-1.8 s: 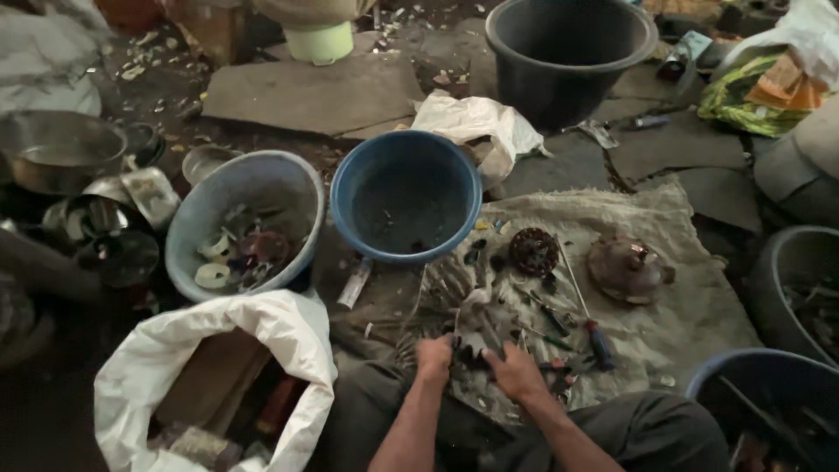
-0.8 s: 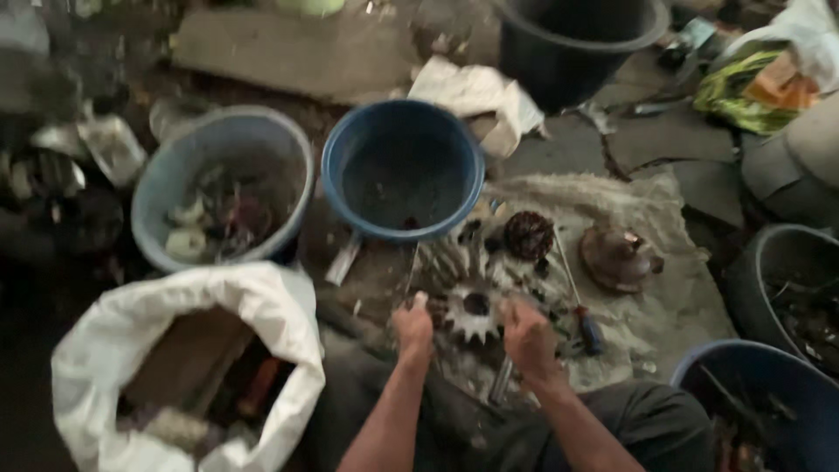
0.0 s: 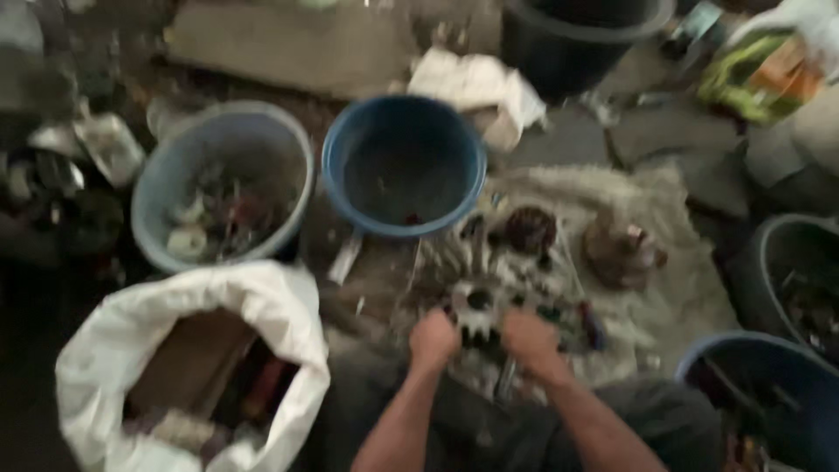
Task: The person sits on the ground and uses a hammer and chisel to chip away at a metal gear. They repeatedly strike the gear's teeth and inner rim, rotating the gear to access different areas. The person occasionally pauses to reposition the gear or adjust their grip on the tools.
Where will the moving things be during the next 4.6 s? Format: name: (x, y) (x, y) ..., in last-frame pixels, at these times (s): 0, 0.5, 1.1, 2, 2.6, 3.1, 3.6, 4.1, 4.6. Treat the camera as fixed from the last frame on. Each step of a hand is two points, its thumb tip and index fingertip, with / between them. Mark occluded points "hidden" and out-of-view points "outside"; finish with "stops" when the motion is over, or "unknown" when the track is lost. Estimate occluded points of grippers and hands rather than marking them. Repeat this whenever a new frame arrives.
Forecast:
metal-handled hammer: (507, 371) (507, 371) (507, 371) (514, 344) (535, 281) (543, 305) (516, 285) (482, 319) (492, 315)
small dark scrap metal piece: (447, 315) (452, 330) (488, 305) (442, 310) (438, 300) (434, 295) (435, 295) (439, 308) (442, 310)
left hand: (451, 333)/(442, 331) (459, 336)/(448, 334) (489, 315)/(489, 306) (452, 323)/(447, 315) (447, 309)/(438, 298) (447, 304)/(437, 293) (442, 310)/(432, 293) (447, 314)/(442, 310) (448, 312)/(441, 313)
right hand: (510, 333)/(517, 337) (507, 322)/(509, 324) (502, 312)/(492, 307) (502, 332)/(528, 330) (528, 315)/(528, 304) (522, 326)/(519, 318) (510, 316)/(520, 297) (484, 339)/(500, 331) (495, 341)/(508, 338)

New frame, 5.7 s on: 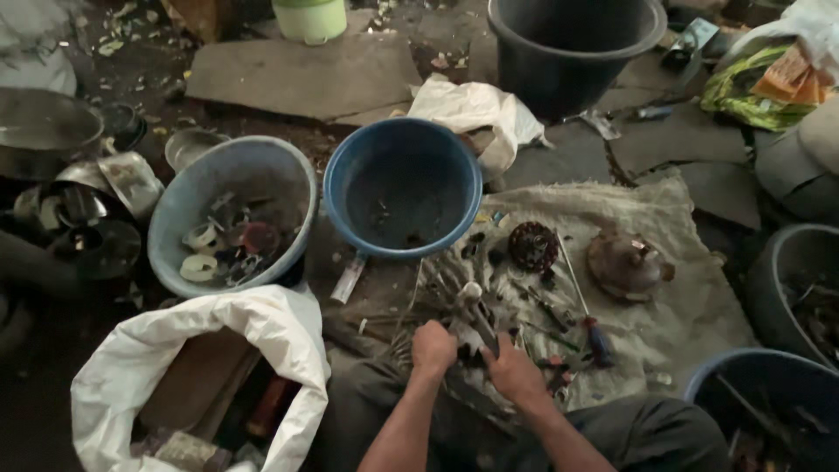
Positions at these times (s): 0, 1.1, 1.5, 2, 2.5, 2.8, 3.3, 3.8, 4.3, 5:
metal-handled hammer: (482, 324) (480, 324) (486, 331) (484, 329) (528, 356) (528, 365) (527, 360) (528, 352) (524, 359) (501, 377)
small dark scrap metal piece: (444, 326) (443, 325) (442, 327) (445, 325) (460, 312) (460, 319) (463, 326) (466, 311) (466, 325) (476, 329)
left hand: (449, 333)/(442, 333) (455, 331)/(441, 335) (452, 335)/(441, 340) (442, 331)/(439, 329) (462, 319)/(461, 312) (466, 315)/(464, 308) (469, 335)/(468, 329) (469, 319)/(466, 310) (472, 325)/(468, 323) (475, 338)/(476, 332)
right hand: (485, 347)/(500, 338) (484, 351)/(497, 350) (488, 353)/(500, 345) (483, 351)/(498, 353) (521, 343)/(527, 358) (521, 337)/(550, 340) (517, 340)/(517, 356) (517, 340)/(527, 354) (518, 343)/(519, 362) (506, 333)/(503, 324)

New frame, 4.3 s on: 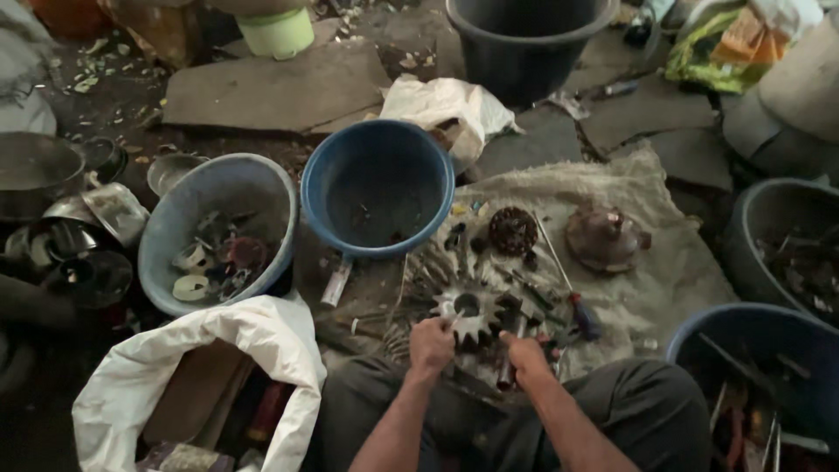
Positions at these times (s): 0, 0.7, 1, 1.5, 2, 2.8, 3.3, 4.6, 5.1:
metal-handled hammer: (511, 349) (485, 367) (485, 367) (485, 367) (485, 367) (513, 356) (461, 326) (463, 309) (450, 320)
small dark scrap metal piece: (447, 321) (458, 324) (458, 323) (437, 318) (439, 318) (425, 332) (429, 335) (428, 324) (429, 325)
left hand: (452, 320)/(449, 319) (459, 333)/(459, 327) (453, 319)/(455, 323) (446, 314)/(445, 315) (441, 329)/(443, 322) (445, 334)/(432, 340) (437, 337)/(426, 343) stops
right hand: (503, 333)/(508, 352) (485, 324)/(481, 316) (479, 329)/(480, 328) (488, 316)/(483, 314) (487, 328)/(498, 321) (503, 327)/(499, 340) (464, 345)/(473, 318) (472, 342)/(482, 313) (465, 347)/(475, 318)

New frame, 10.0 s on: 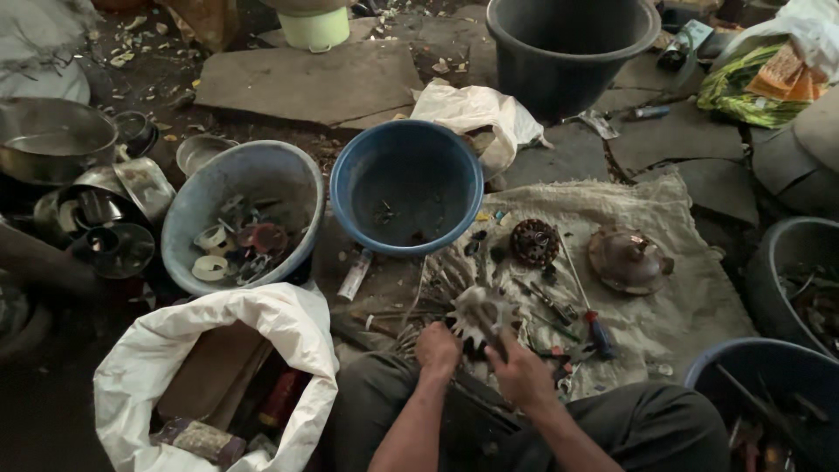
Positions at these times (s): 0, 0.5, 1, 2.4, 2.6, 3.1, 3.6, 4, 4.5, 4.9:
metal-handled hammer: (486, 328) (487, 335) (529, 361) hidden hidden hidden hidden hidden hidden hidden
small dark scrap metal piece: (448, 324) (449, 332) (443, 331) hidden hidden hidden (459, 335) (452, 342) (452, 338) (459, 349)
thin copper-coloured metal strip: hidden hidden hidden (489, 313) (488, 315) (486, 302) (495, 303) (499, 312) (492, 301) (499, 330)
left hand: (451, 339)/(446, 342) (453, 343)/(447, 343) (453, 323)/(446, 325) (472, 320)/(470, 327) (470, 317)/(468, 323) (464, 314)/(465, 320) (459, 335)/(464, 338) stops
right hand: (490, 348)/(499, 328) (486, 351)/(498, 335) (528, 333)/(518, 345) (492, 318)/(495, 326) (489, 315)/(496, 331) (488, 313)/(493, 328) (494, 338)/(495, 338) (502, 323)/(504, 319) (497, 327)/(503, 323) (496, 325)/(501, 318)

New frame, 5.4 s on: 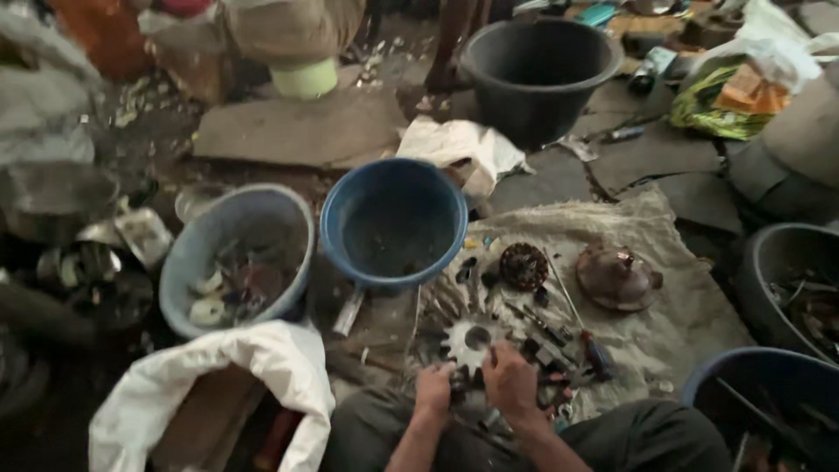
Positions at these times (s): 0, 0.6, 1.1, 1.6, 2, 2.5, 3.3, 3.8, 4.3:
thin copper-coloured metal strip: (490, 351) (484, 342) (481, 336) (480, 354) (482, 327) (476, 347) (478, 321) (477, 315) (474, 323)

